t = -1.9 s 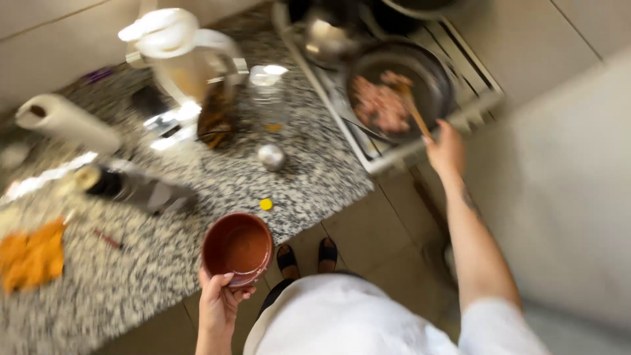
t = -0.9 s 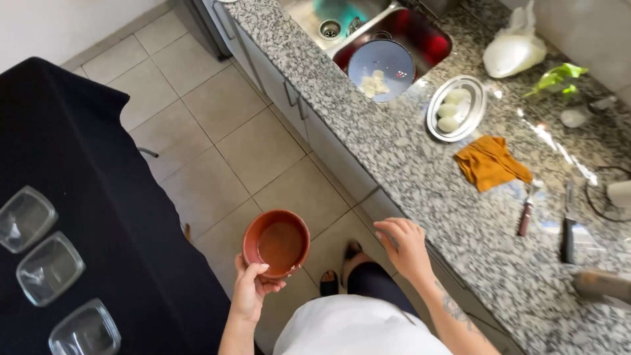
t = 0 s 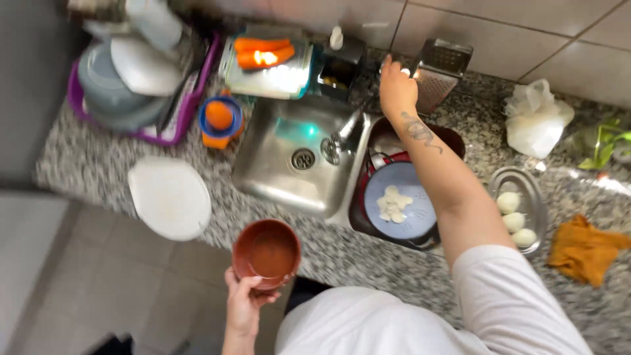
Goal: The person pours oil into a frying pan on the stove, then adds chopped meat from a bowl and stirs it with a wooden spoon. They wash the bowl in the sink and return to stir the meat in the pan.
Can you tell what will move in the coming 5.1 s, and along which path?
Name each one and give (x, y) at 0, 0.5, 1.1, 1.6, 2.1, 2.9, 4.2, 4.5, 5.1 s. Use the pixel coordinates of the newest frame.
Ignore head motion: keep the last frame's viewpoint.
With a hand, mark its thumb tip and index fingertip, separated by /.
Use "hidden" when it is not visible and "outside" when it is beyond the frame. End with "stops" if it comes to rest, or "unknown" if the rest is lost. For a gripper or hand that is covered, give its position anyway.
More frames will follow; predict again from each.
terracotta bowl: (266, 254) (296, 149) (316, 171) (312, 150) (308, 153) (308, 153) (323, 132) (322, 128) (316, 150)
steel wool scourer: (332, 148) (332, 148) (340, 138) (331, 140) (308, 102) (344, 49) hidden (315, 155) hidden
chrome faucet with lever: (367, 104) (375, 91) (379, 83) stops
left hand: (259, 278)/(247, 267) (280, 157)/(277, 147) (301, 165)/(301, 157) (309, 137)/(308, 129) (301, 96)/(301, 83) (318, 40)/(339, 28) (306, 142)/(308, 115) (311, 137)/(305, 112) (313, 128)/(311, 136)
right hand: (392, 88)/(390, 57) (393, 79)/(393, 47) (337, 133)/(333, 131) (334, 131)/(335, 127) (309, 108)/(309, 84) (345, 47)/(351, 53) (321, 153)/(319, 151) (318, 153)/(316, 150) (318, 169)/(319, 150)

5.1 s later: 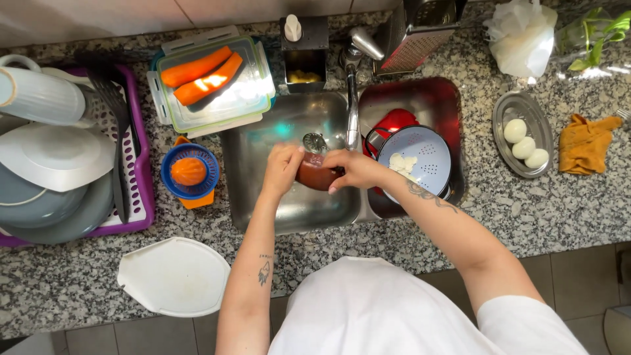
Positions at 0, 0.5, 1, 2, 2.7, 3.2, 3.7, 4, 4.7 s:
terracotta bowl: (315, 172) (318, 167) (313, 172) (322, 158) (272, 174) (282, 174) (336, 160) (317, 164) (306, 159)
steel wool scourer: hidden hidden hidden hidden (311, 169) (322, 158) (325, 160) (307, 155) (315, 178)
left hand: (302, 150)/(302, 158) (294, 147)/(299, 171) (287, 155)/(294, 170) (319, 169)/(306, 130) (269, 190)/(253, 153) (276, 190)/(255, 157) (326, 176)/(310, 138) (313, 179)/(296, 138) (303, 178)/(297, 141)
right hand: (330, 193)/(321, 171) (319, 149)/(317, 144) (328, 135)/(325, 139) (323, 151)/(330, 137) (319, 148)/(315, 146) (320, 162)/(316, 152) (323, 163)/(319, 158) (318, 152)/(314, 146) (314, 159)/(306, 161)

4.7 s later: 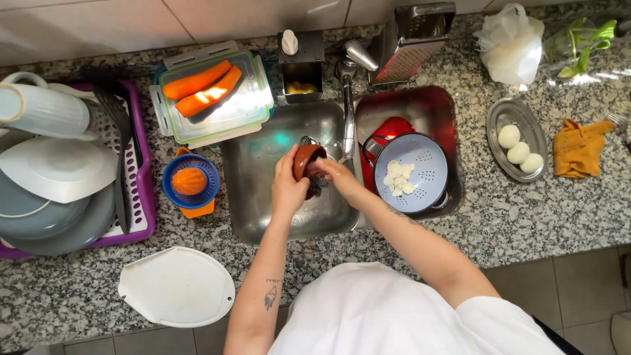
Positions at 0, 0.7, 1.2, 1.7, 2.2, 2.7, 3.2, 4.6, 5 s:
terracotta bowl: (309, 166) (337, 171) (327, 165) (347, 165) (338, 177) (320, 160) (338, 161) (321, 169) (325, 161)
left hand: (306, 184)/(300, 148) (314, 146)/(323, 156) (323, 150)/(326, 160) (333, 190)/(335, 182) (323, 150)/(323, 146) (319, 151)/(304, 140) (328, 158)/(321, 135) (299, 149)/(312, 152) (343, 190)/(347, 167)
right hand: (316, 166)/(308, 167) (360, 147)/(354, 145) (326, 146)/(323, 138) (365, 151)/(354, 139) (350, 147)/(345, 159) (330, 157)/(327, 159) (315, 207)/(315, 169) (340, 146)/(339, 134) (337, 149)/(335, 133)

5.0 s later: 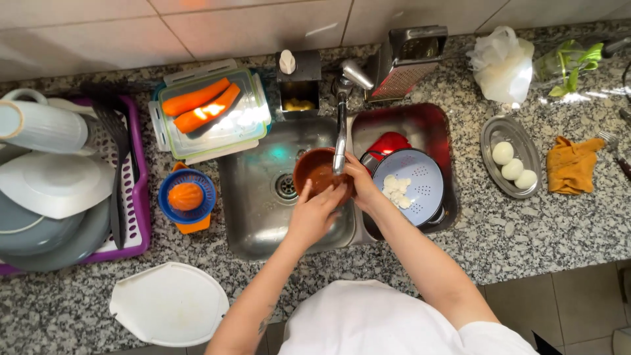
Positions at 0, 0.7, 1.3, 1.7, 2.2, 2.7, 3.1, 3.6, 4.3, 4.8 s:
terracotta bowl: (321, 175) (326, 182) (324, 194) (299, 187) (287, 230) (300, 249) (415, 259) outside outside outside
left hand: (339, 204)/(344, 181) (295, 164)/(304, 168) (313, 197)/(304, 170) (294, 211)/(303, 176) (268, 208)/(280, 205) (265, 235)/(287, 241) (404, 274)/(391, 241) (628, 230)/(609, 214) (584, 97)/(578, 91) outside/(630, 163)
right hand: (333, 163)/(332, 146) (348, 158)/(340, 162) (348, 160)/(347, 162) (369, 121)/(369, 86) (303, 253)/(298, 241) (325, 288)/(321, 281) (480, 284)/(451, 256) outside outside outside

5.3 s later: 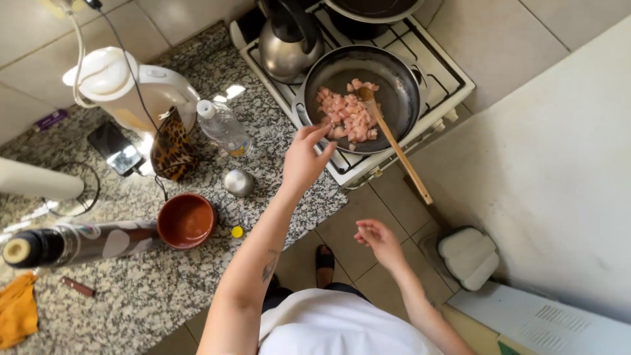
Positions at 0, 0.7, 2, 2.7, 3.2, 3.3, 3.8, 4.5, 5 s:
wooden spoon: (394, 144) (394, 144) (394, 144) (394, 144) (394, 144) (394, 144) (394, 144) (394, 144) (412, 134)
orange cloth: (16, 311) (16, 311) (1, 297) outside outside outside hidden hidden hidden
left hand: (332, 146)/(329, 131) (97, 335)/(102, 323) outside outside unknown
right hand: (361, 230)/(357, 224) (199, 279)/(192, 276) (53, 342)/(58, 330) (250, 297)/(250, 299) (314, 299)/(333, 308) (337, 270)/(350, 276) (378, 174)/(382, 174) (446, 155)/(435, 167) (444, 164)/(441, 159)

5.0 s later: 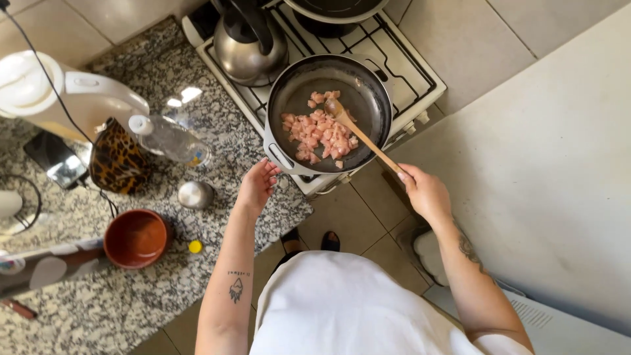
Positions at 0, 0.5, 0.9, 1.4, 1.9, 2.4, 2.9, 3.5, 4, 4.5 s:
wooden spoon: (369, 142) (376, 143) (328, 147) (359, 133) (374, 127) (333, 165) (360, 159) (387, 167) (401, 161) (396, 154)
left hand: (265, 159)/(277, 164) (249, 240)/(253, 234) (202, 269)/(216, 275) stops
right hand: (400, 174)/(398, 168) (427, 174)/(416, 165) (374, 177)/(364, 165) (397, 169)/(389, 157) (407, 161)/(400, 150) (374, 194)/(364, 183) (401, 177)/(391, 173) (435, 193)/(419, 181) (445, 182)/(425, 172) (437, 180)/(417, 167)

